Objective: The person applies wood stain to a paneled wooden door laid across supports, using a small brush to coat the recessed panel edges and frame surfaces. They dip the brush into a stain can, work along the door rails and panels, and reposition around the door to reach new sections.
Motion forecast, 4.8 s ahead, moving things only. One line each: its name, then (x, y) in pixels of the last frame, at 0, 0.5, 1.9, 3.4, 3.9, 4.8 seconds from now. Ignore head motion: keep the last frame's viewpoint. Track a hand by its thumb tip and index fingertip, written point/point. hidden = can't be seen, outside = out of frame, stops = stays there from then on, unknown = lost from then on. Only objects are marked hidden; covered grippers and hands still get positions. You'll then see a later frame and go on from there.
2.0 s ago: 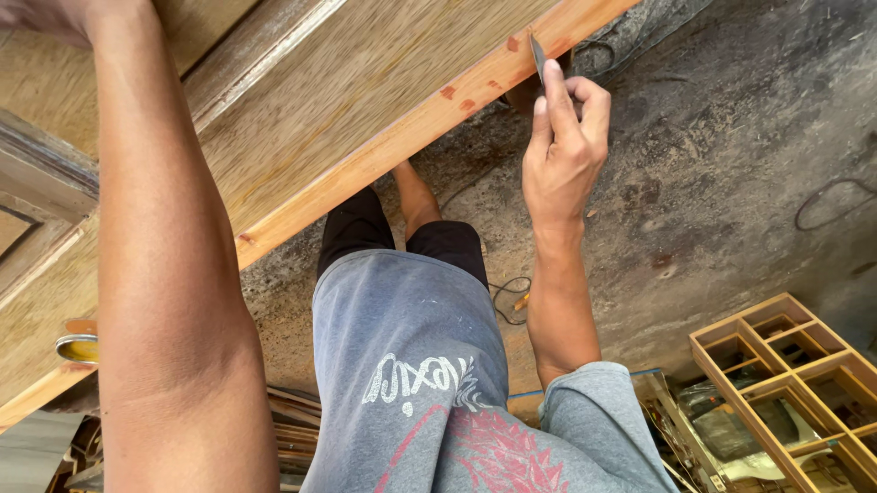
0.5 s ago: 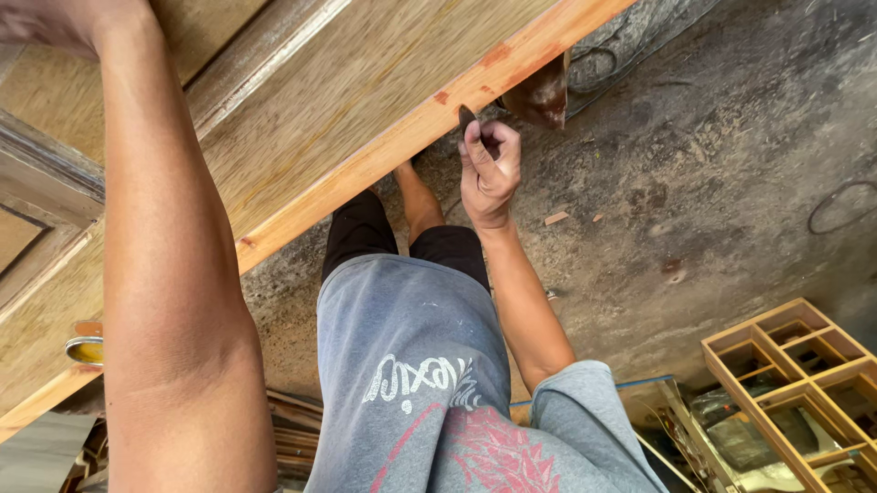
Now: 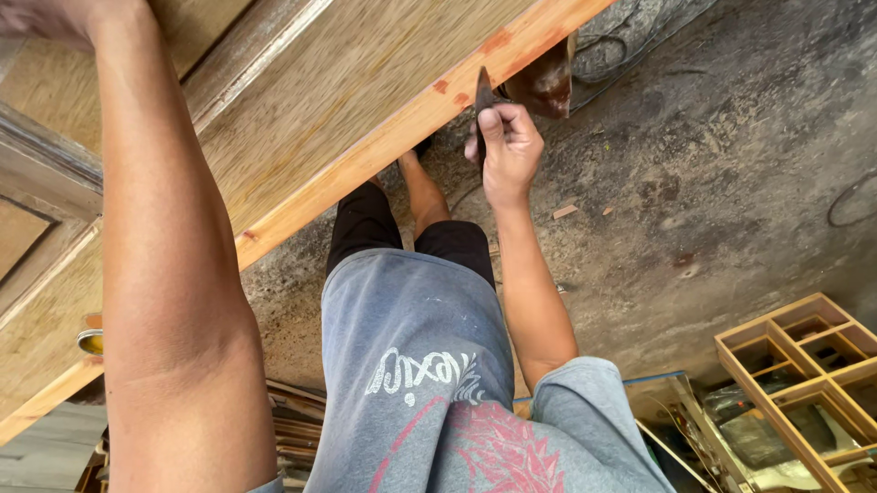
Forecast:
narrow metal putty knife: (484, 112) (501, 132) (570, 39) (522, 70) (502, 192) (550, 266)
right hand: (488, 116)/(483, 119) (509, 150)/(513, 121) (566, 77)/(567, 36) (527, 100)/(519, 64) (487, 192)/(498, 177) (542, 260)/(536, 250)

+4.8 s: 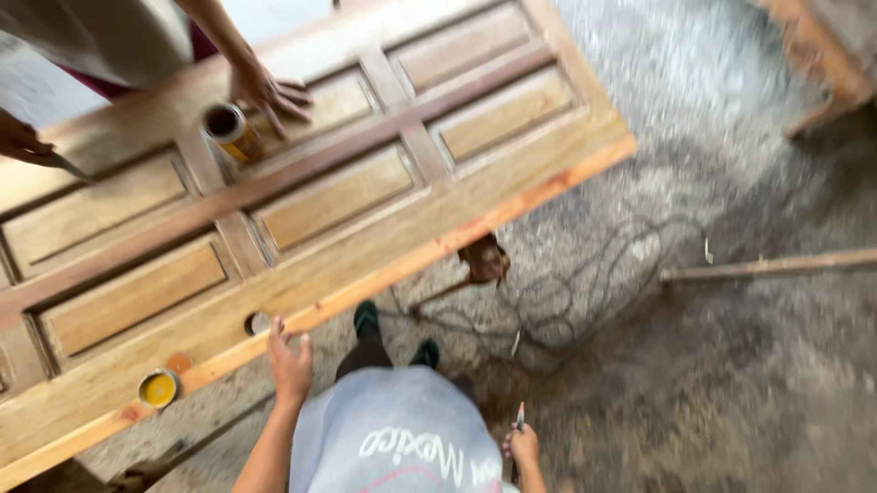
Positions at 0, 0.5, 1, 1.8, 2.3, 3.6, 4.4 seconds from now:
narrow metal putty knife: (519, 425) (508, 354) (507, 382) (553, 335) (465, 210) (391, 211) (564, 247)
open yellow stain can: (232, 133) (232, 133) (232, 133) (233, 131) (279, 190) (346, 222) (285, 199)
left hand: (306, 332)/(276, 312) (271, 351)/(280, 361) (256, 210)/(218, 197) (267, 136)/(213, 114) (305, 208)/(255, 176) (360, 247)/(326, 196) (311, 211)/(263, 185)
right hand: (511, 416)/(506, 410) (500, 354)/(494, 349) (481, 363)/(481, 364) (545, 336)/(560, 339) (485, 213)/(491, 206) (405, 204)/(408, 204) (559, 273)/(565, 260)

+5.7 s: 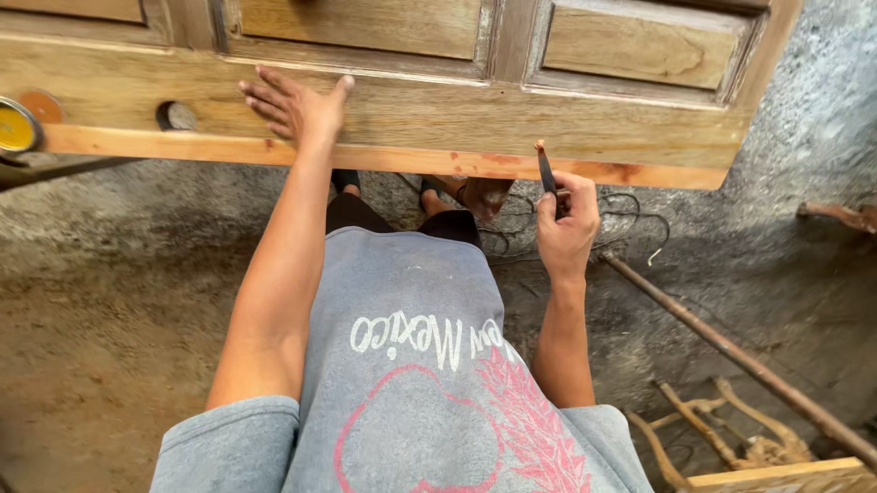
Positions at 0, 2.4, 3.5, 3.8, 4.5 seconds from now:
narrow metal putty knife: (548, 178) (538, 118) stops
right hand: (548, 196)/(553, 180) (534, 126)/(522, 105) stops

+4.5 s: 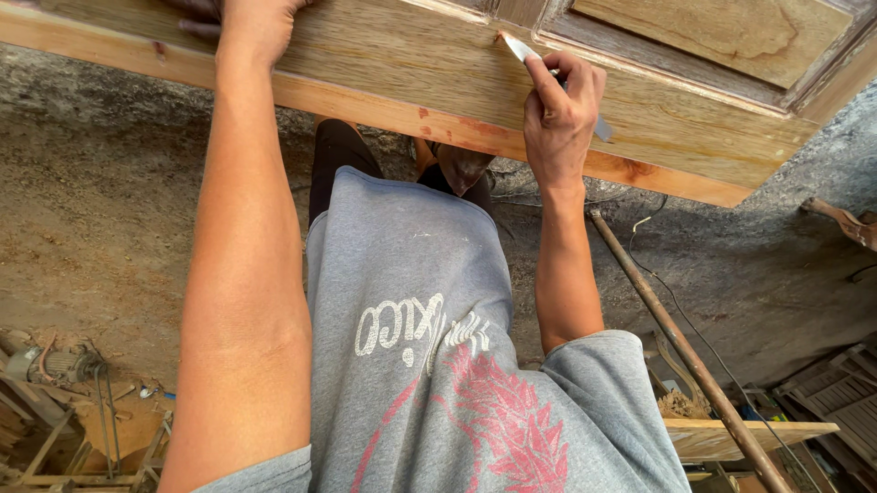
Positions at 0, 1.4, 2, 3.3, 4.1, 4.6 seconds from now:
narrow metal putty knife: (551, 79) (539, 78) (538, 88) (525, 69) (549, 71) (550, 75)
right hand: (540, 91)/(528, 58) (533, 94)/(523, 58) (530, 97)/(521, 60) (521, 79)/(506, 41) (541, 85)/(532, 47) (541, 83)/(533, 47)

